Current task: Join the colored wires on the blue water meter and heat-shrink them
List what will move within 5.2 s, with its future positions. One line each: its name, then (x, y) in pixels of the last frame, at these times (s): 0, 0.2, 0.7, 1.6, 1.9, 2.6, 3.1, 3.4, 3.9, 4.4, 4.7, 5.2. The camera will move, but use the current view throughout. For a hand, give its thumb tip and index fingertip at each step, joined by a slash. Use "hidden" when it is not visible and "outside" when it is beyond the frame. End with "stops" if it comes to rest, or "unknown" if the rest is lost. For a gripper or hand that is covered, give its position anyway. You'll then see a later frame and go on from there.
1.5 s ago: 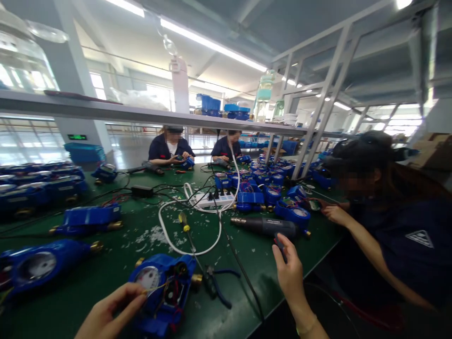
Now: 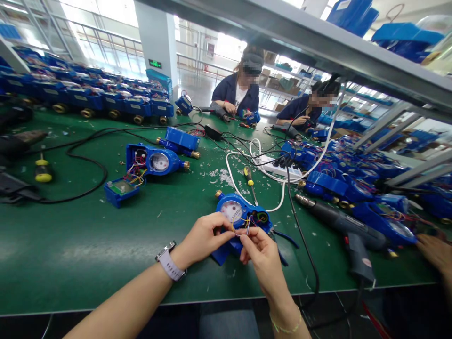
left hand: (235, 234)/(233, 234) (232, 232)/(231, 235) (233, 235)/(233, 228) (236, 231)/(232, 238) (238, 236)/(236, 237) (238, 234)/(234, 238) (241, 235)/(234, 238) (242, 233)/(233, 238) (241, 237)/(235, 240) (237, 224)/(230, 227) (244, 241)/(238, 243) (243, 235)/(234, 238)
right hand: (239, 234)/(238, 235) (235, 237)/(236, 238) (241, 239)/(237, 237) (232, 238)/(231, 244) (237, 238)/(230, 236) (237, 233)/(246, 229) (240, 234)/(247, 236) (240, 235)/(249, 239) (243, 236)/(252, 238) (249, 241)/(259, 244) (243, 239)/(253, 241) (240, 239)/(250, 242)

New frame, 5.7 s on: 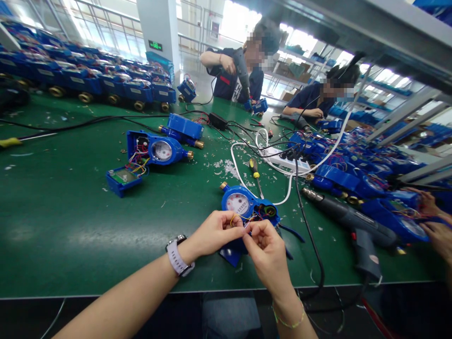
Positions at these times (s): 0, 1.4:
right hand: (244, 231)/(252, 238) (252, 231)/(258, 230)

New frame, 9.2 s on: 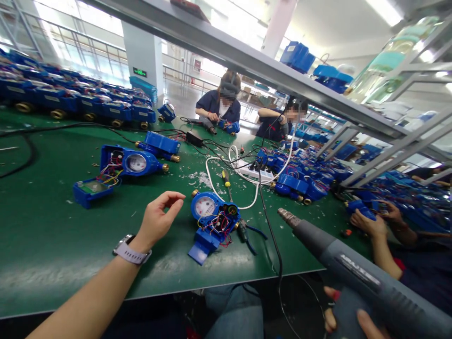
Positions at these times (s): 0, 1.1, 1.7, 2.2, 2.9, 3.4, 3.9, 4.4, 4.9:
dark gray heat gun: (357, 275) (292, 208) stops
bunch of colored meter wires: (216, 229) (215, 222) (214, 218) (214, 219) (214, 222) (213, 218) stops
left hand: (183, 201)/(184, 199) (212, 228)/(210, 227) (212, 219)/(207, 225) (210, 216)/(205, 224) (209, 215)/(206, 223) (210, 221)/(206, 225) (212, 226)/(209, 230) stops
right hand: (330, 286)/(318, 271) (221, 236)/(216, 230) (215, 222)/(212, 229) (210, 226)/(212, 234) (218, 227)/(222, 234) (210, 226)/(208, 225) (212, 218)/(213, 225) (213, 224)/(213, 228) (215, 222)/(215, 229)

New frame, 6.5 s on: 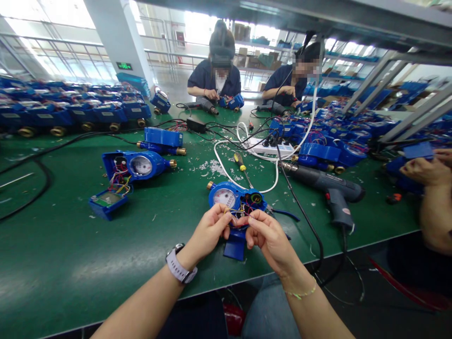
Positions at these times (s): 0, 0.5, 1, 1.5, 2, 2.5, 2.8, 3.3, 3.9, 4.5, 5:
left hand: (235, 212)/(230, 218) (237, 223)/(236, 221) (240, 221)/(234, 227) (241, 228)/(236, 228) (238, 231)/(239, 233) (240, 231)/(238, 236) (239, 231)/(239, 236) (239, 232)/(239, 236) (238, 232)/(239, 236) (239, 233)/(240, 236) (234, 232)/(241, 235)
right hand: (247, 218)/(250, 223) (246, 222)/(246, 224) (242, 236)/(242, 227) (243, 231)/(241, 234) (258, 232)/(258, 230) (243, 232)/(237, 232) (243, 230)/(239, 233) (244, 226)/(239, 231) (244, 232)/(239, 235) (246, 232)/(244, 229) (246, 228)/(246, 230)

